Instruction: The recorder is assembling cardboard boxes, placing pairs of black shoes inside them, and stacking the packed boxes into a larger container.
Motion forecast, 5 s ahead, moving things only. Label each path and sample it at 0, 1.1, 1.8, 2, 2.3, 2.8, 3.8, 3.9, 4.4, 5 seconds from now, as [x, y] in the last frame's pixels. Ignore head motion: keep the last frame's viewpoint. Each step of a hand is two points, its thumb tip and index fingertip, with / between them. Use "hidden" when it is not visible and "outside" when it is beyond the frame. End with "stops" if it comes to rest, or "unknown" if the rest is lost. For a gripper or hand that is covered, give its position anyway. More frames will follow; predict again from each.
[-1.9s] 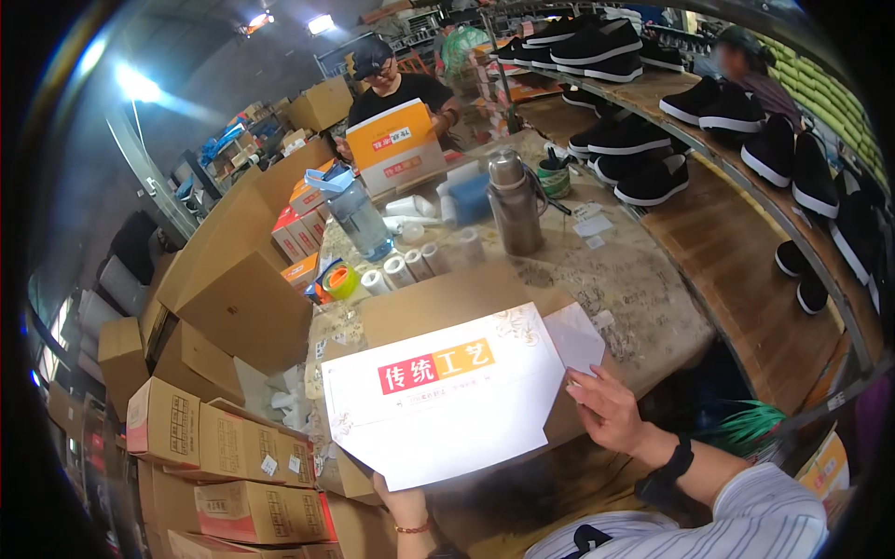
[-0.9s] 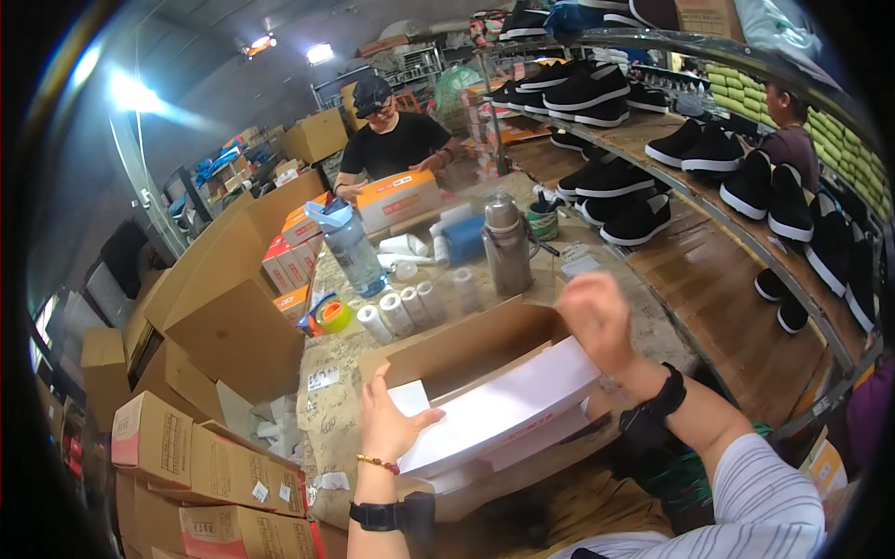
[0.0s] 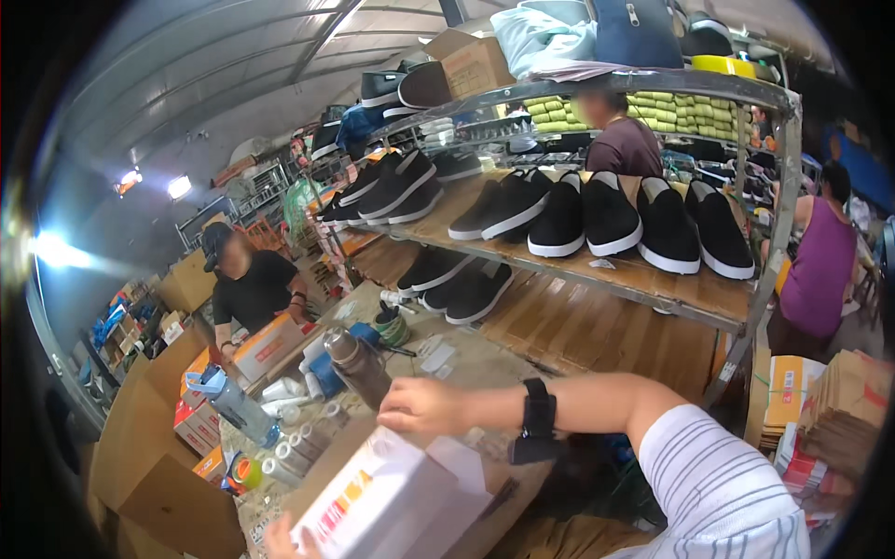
white and orange shoe box: [366, 500] [366, 519] [312, 539] [312, 539] [312, 539] [332, 526] [322, 537] [322, 541] outside hidden
pair of black slip-on shoes: [501, 205] [427, 326] [435, 458] [418, 511] [363, 513] [381, 508] hidden hidden hidden hidden
left hand: [306, 532]/[294, 517] [359, 540]/[343, 522] [390, 534]/[353, 511] [396, 551]/[381, 533] outside/[367, 555] [340, 541]/[304, 529] outside/[346, 527] outside/[349, 533] outside unknown
right hand: [385, 421]/[389, 412] [432, 281]/[426, 284] [468, 461]/[447, 447] [425, 496]/[418, 482] [386, 496]/[366, 490] [396, 427]/[391, 409] [430, 505]/[378, 483] [424, 500]/[385, 476] [446, 483]/[417, 499] outside

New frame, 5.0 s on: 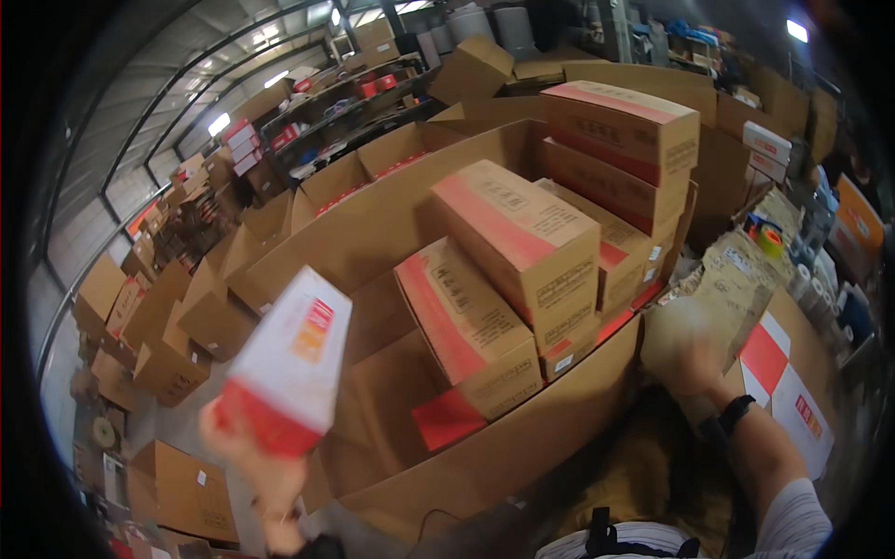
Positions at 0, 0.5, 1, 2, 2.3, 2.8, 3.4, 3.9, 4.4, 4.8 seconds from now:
white and orange shoe box: [287, 366] [436, 380] hidden hidden hidden hidden hidden hidden hidden hidden
white and orange shoe box: [786, 384] [786, 384] [786, 384] [801, 396] [773, 369] [845, 384] [817, 364] [825, 373] [817, 379] [820, 392]
left hand: [299, 425]/[229, 392] [451, 406]/[430, 371] [511, 461]/[498, 440] [722, 374]/[729, 336] [699, 343]/[697, 334] [801, 302]/[800, 296] [785, 297]/[784, 275] [806, 352]/[803, 282] [791, 340]/[801, 296] [793, 360]/[809, 322]
right hand: [673, 383]/[690, 333] [672, 402]/[688, 341] [666, 399]/[678, 345] [787, 487]/[816, 473] [787, 453]/[811, 435] unknown

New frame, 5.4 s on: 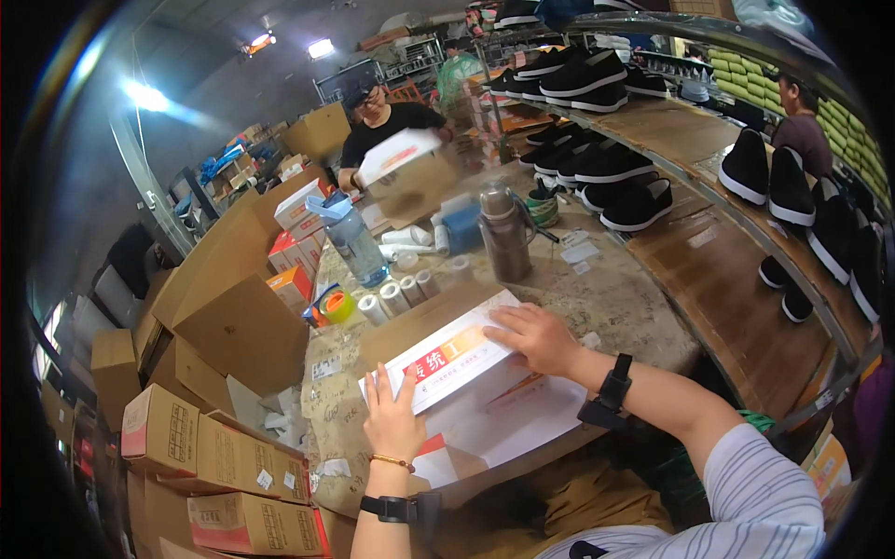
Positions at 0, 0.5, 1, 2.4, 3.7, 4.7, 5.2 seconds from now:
white and orange shoe box: [447, 361] [449, 362] [467, 390] [464, 370] [454, 367] [466, 387] [487, 451]
pair of black slip-on shoes: [768, 176] [768, 176] [768, 176] [642, 284] [472, 383] hidden hidden
left hand: [422, 416]/[414, 370] [420, 403]/[410, 369] [471, 446]/[473, 427] [531, 396]/[518, 373] [416, 403]/[375, 377] [466, 447]/[446, 388] [461, 529]/[392, 488]
right hand: [513, 355]/[491, 330] [515, 356]/[505, 339] [509, 347]/[506, 335] [655, 254]/[648, 258] [524, 332]/[529, 306] [526, 395]/[497, 348] [580, 350]/[538, 360]

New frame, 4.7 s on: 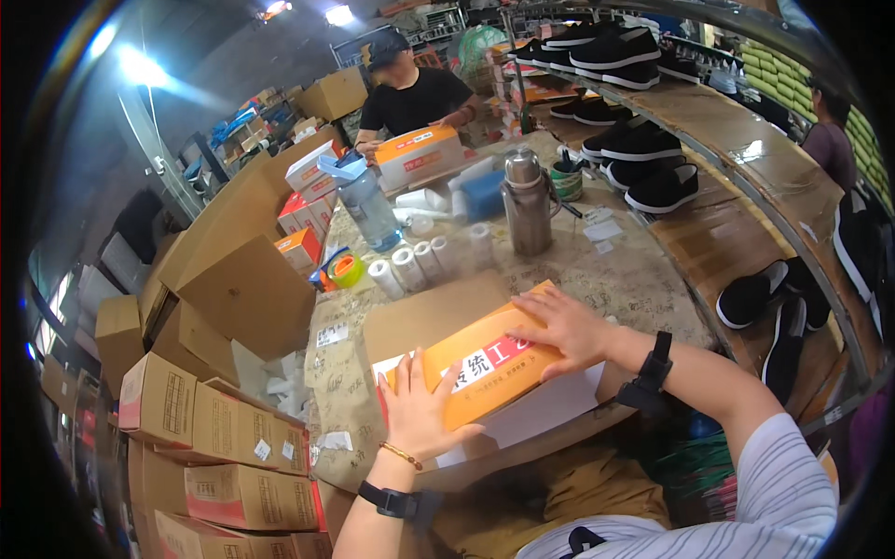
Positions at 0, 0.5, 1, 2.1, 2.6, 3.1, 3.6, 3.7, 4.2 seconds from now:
white and orange shoe box: [478, 363] [496, 434] hidden outside hidden hidden hidden hidden hidden
white and orange shoe box: [531, 412] [531, 412] [531, 412] [531, 412] [531, 412] [492, 373] [496, 363] [457, 378] [457, 347]
left hand: [473, 427]/[456, 364] [463, 514]/[393, 467] unknown
right hand: [540, 376]/[513, 324] [600, 333]/[555, 339] outside outside [462, 552]/[455, 549] [587, 400]/[603, 360] [596, 378]/[608, 343] [583, 390]/[579, 366] [533, 346]/[508, 323]

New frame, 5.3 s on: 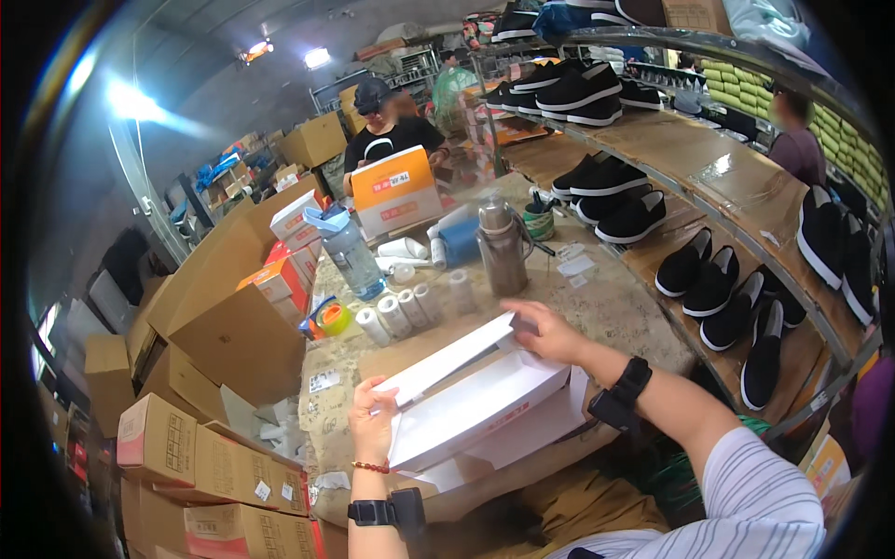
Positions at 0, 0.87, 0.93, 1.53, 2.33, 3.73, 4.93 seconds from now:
white and orange shoe box: [468, 391] [480, 405] [488, 399] [493, 406] [450, 394] [476, 400] [408, 493]
pair of black slip-on shoes: [839, 249] [839, 249] [839, 249] [788, 207] [546, 365] hidden hidden
left hand: [406, 408]/[387, 381] [441, 420]/[420, 397] [444, 421]/[423, 397] [440, 416]/[418, 394] [465, 416]/[437, 390] [400, 445]/[405, 430] outside/[306, 535]
right hand: [517, 345]/[505, 300] [572, 250]/[582, 242] [609, 208]/[619, 199] [789, 185]/[794, 181] [573, 370]/[548, 360] [537, 334]/[519, 294] [557, 363]/[509, 365]

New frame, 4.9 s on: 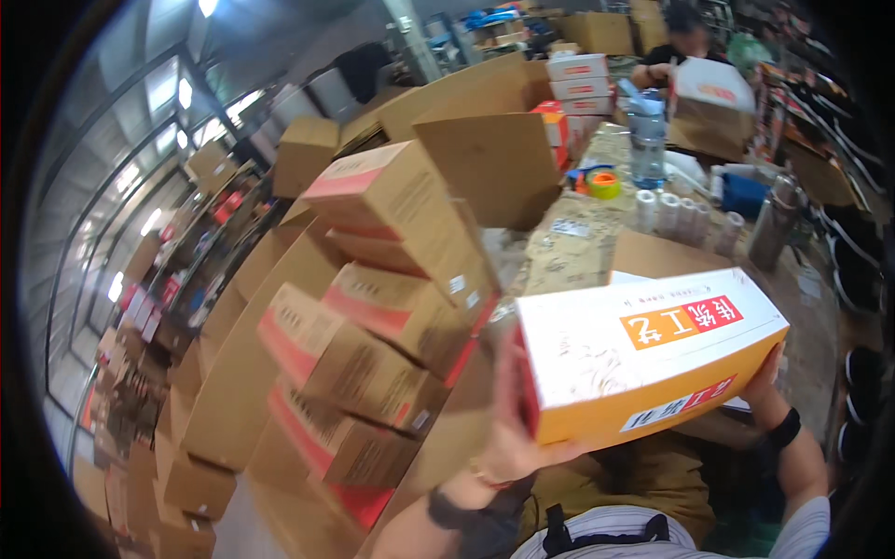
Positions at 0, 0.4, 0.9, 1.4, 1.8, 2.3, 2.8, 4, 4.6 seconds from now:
white and orange shoe box: [646, 356] [167, 455] [226, 433] [263, 381] [300, 381] hidden hidden hidden hidden
left hand: [583, 455]/[517, 339] [226, 542]/[162, 536] [256, 448]/[207, 428] [284, 398]/[248, 374] [322, 402]/[322, 401] [212, 428]/[215, 414] [514, 518]/[527, 508] [575, 503]/[570, 498] [581, 503]/[576, 499]
right hand: [777, 346]/[744, 319] [539, 385]/[518, 355] [350, 481]/[325, 458] [351, 473]/[330, 447] [344, 476]/[327, 450] [338, 475]/[324, 446] [526, 483]/[515, 466] [704, 504]/[704, 502] [693, 490]/[693, 485]

